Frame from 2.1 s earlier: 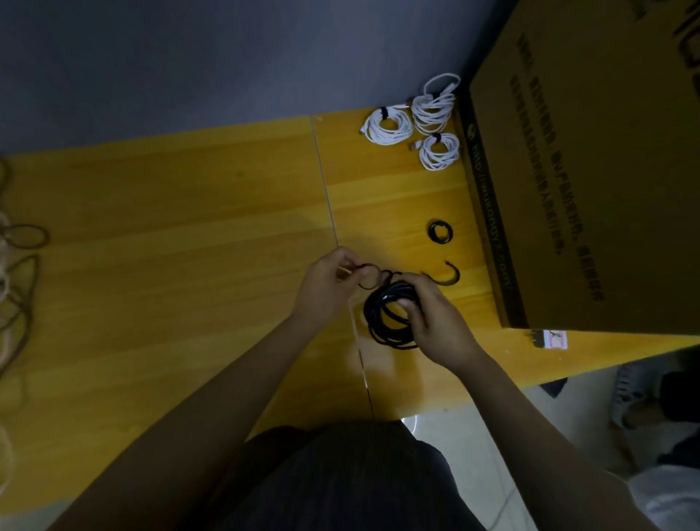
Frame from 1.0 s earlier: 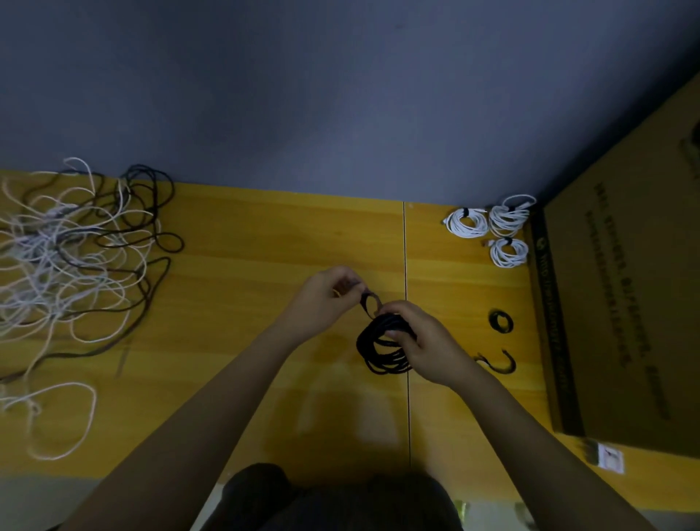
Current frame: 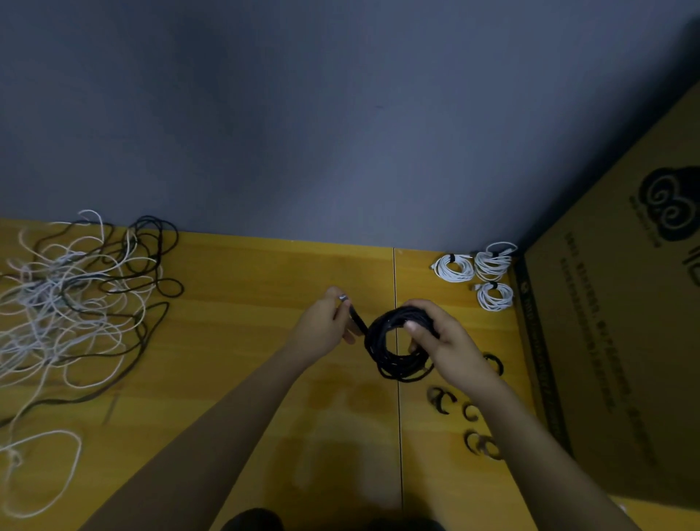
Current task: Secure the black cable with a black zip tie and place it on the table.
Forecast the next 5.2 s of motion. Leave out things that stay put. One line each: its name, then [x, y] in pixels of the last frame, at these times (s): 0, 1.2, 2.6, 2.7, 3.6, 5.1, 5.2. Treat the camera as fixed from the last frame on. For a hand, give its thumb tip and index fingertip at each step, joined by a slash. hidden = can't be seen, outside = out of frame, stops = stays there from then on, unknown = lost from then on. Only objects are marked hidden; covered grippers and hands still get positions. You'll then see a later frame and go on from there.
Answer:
coiled black cable: [400, 344] [376, 361] [374, 354] [375, 354] [376, 357] [385, 348] [385, 348]
black cable tie strap: [357, 319] [359, 295] [368, 297] [366, 300] [350, 287] [390, 327] [388, 324]
left hand: [352, 299]/[352, 304] [352, 267]/[354, 273] [365, 305]/[373, 317] [370, 301]/[374, 305] [366, 294]/[363, 303] [380, 312]/[392, 310] [381, 310]/[391, 308]
right hand: [405, 321]/[397, 310] [374, 340]/[362, 324] [377, 330]/[366, 315] [378, 331]/[367, 314] [376, 334]/[365, 321] [398, 327]/[405, 315] [399, 333]/[396, 328]

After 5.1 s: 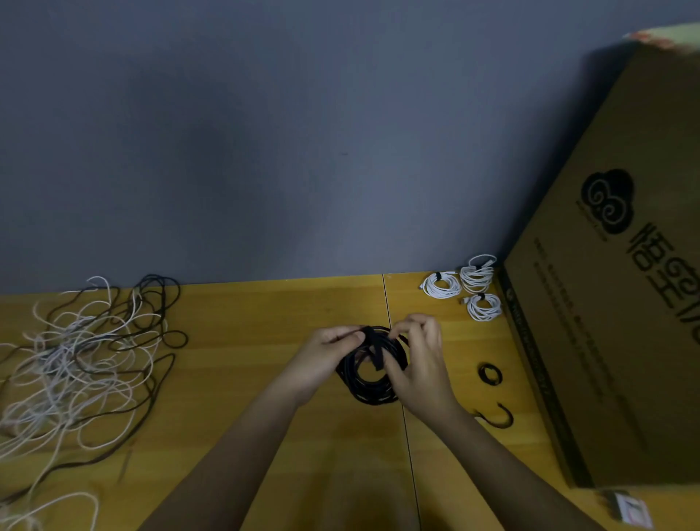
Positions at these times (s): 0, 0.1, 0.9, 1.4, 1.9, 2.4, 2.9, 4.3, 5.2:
coiled black cable: [372, 366] [372, 365] [376, 378] [371, 380] [382, 384] [376, 384] [368, 378] [364, 354] [367, 361]
black cable tie strap: [374, 345] [372, 343] [373, 330] [370, 344] [391, 316] [384, 319] [363, 320] [357, 330] [359, 324]
left hand: [363, 333]/[375, 329] [365, 331]/[375, 328] [365, 333]/[383, 331] [375, 357]/[386, 335] [386, 357]/[389, 329] [376, 345]/[364, 348] [368, 333]/[358, 337] [363, 332]/[353, 313] [370, 336]/[363, 311]
right hand: [382, 344]/[386, 332] [382, 349]/[379, 345] [371, 344]/[364, 342] [368, 353]/[371, 349] [371, 336]/[378, 313] [377, 321]/[373, 305] [361, 326]/[353, 307] [370, 322]/[357, 308] [373, 327]/[361, 315]

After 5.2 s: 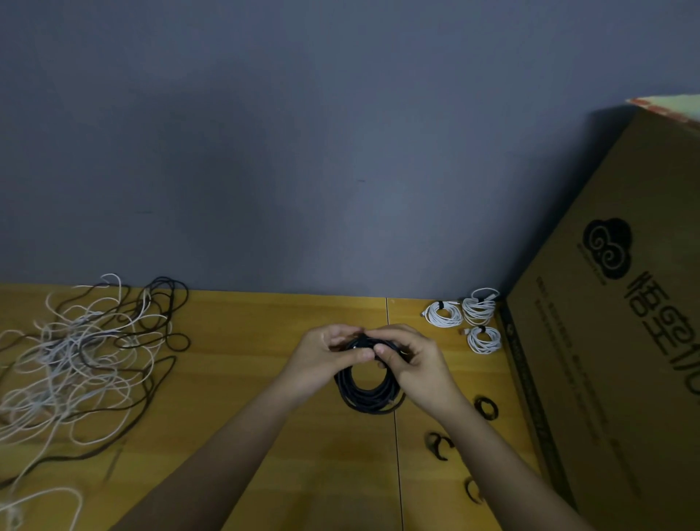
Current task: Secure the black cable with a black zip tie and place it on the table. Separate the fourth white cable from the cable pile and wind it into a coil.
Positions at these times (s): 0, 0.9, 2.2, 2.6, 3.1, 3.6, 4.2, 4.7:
coiled black cable: [370, 376] [395, 372] [448, 342] [442, 341] stops
long white cable: hidden hidden hidden hidden [20, 307] [16, 303] outside outside
left hand: [373, 354]/[368, 330] [398, 348]/[397, 342] [370, 349]/[369, 343] [208, 365]/[201, 361] outside outside outside outside
right hand: [376, 346]/[366, 333] [403, 369]/[409, 348] [436, 361]/[442, 351] [318, 365]/[319, 353] [95, 335]/[104, 325] [50, 298]/[57, 290] outside outside

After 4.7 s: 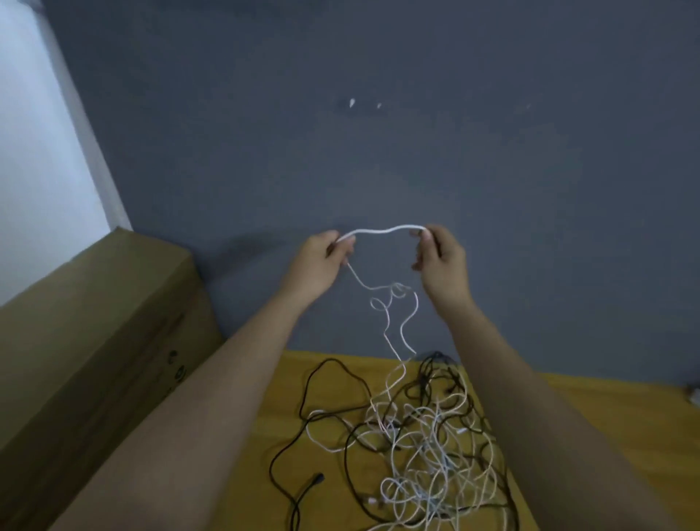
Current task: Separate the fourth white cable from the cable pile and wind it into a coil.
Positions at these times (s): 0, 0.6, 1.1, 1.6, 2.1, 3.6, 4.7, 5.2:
long white cable: [383, 263] [392, 340] [370, 392] [381, 427] [395, 425] [281, 351] [314, 370] [376, 326]
left hand: [349, 237]/[350, 256] [345, 263]/[324, 279] [320, 346]/[276, 310] [392, 426]/[394, 424] [317, 387]/[294, 397] [282, 300]/[281, 308] [300, 307]/[301, 319] [370, 313]/[374, 325]
right hand: [426, 233]/[410, 236] [450, 360]/[461, 383] [426, 377]/[415, 384] [417, 383]/[408, 388] [457, 372]/[455, 392] [345, 364]/[344, 355] [433, 437]/[432, 434] [414, 345]/[403, 351]

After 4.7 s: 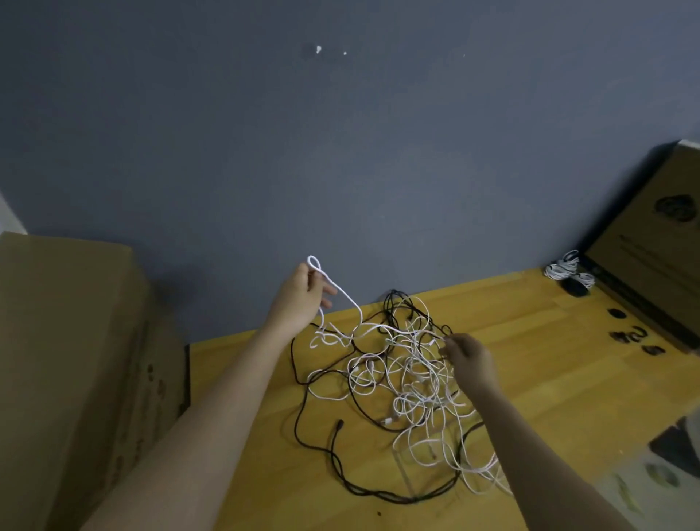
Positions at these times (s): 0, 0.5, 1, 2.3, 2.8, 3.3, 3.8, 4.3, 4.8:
long white cable: [355, 320] [404, 265] [445, 178] [400, 335] [388, 415] [380, 404] [411, 373] [416, 358] [394, 369]
left hand: [316, 269]/[324, 279] [390, 256]/[395, 266] [415, 175]/[399, 188] [389, 333]/[386, 334] [356, 442]/[364, 424] [371, 427]/[380, 430] [408, 357]/[392, 386] [376, 347]/[371, 373] [373, 349]/[373, 368]
right hand: [448, 343]/[444, 342] [423, 276]/[417, 283] [530, 163]/[520, 164] [435, 359]/[431, 360] [418, 419]/[407, 409] [387, 401]/[388, 404] [416, 367]/[410, 371] [472, 350]/[465, 357] [421, 381]/[420, 389]

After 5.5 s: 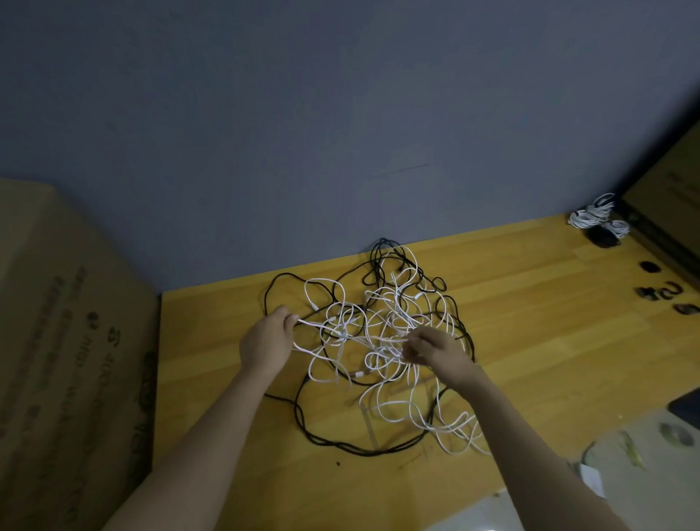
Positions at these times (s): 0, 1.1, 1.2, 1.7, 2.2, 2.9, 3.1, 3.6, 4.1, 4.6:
long white cable: [341, 332] [378, 310] [376, 315] [363, 286] [360, 324] [369, 281] [372, 296] [337, 323] [378, 298] [339, 314]
left hand: [292, 311]/[287, 328] [380, 302]/[381, 311] [378, 308]/[374, 316] [360, 320]/[357, 341] [372, 305]/[372, 325] [362, 300]/[373, 320] [370, 281]/[386, 279] [338, 284]/[340, 285] [376, 297]/[380, 338] [340, 254]/[349, 280]
right hand: [412, 338]/[405, 349] [381, 313]/[371, 296] [396, 299]/[382, 303] [439, 313]/[431, 268] [371, 338]/[378, 314] [442, 264]/[427, 266] [391, 308]/[391, 315] [376, 359]/[373, 368] [427, 248]/[422, 250] [351, 345]/[344, 349]

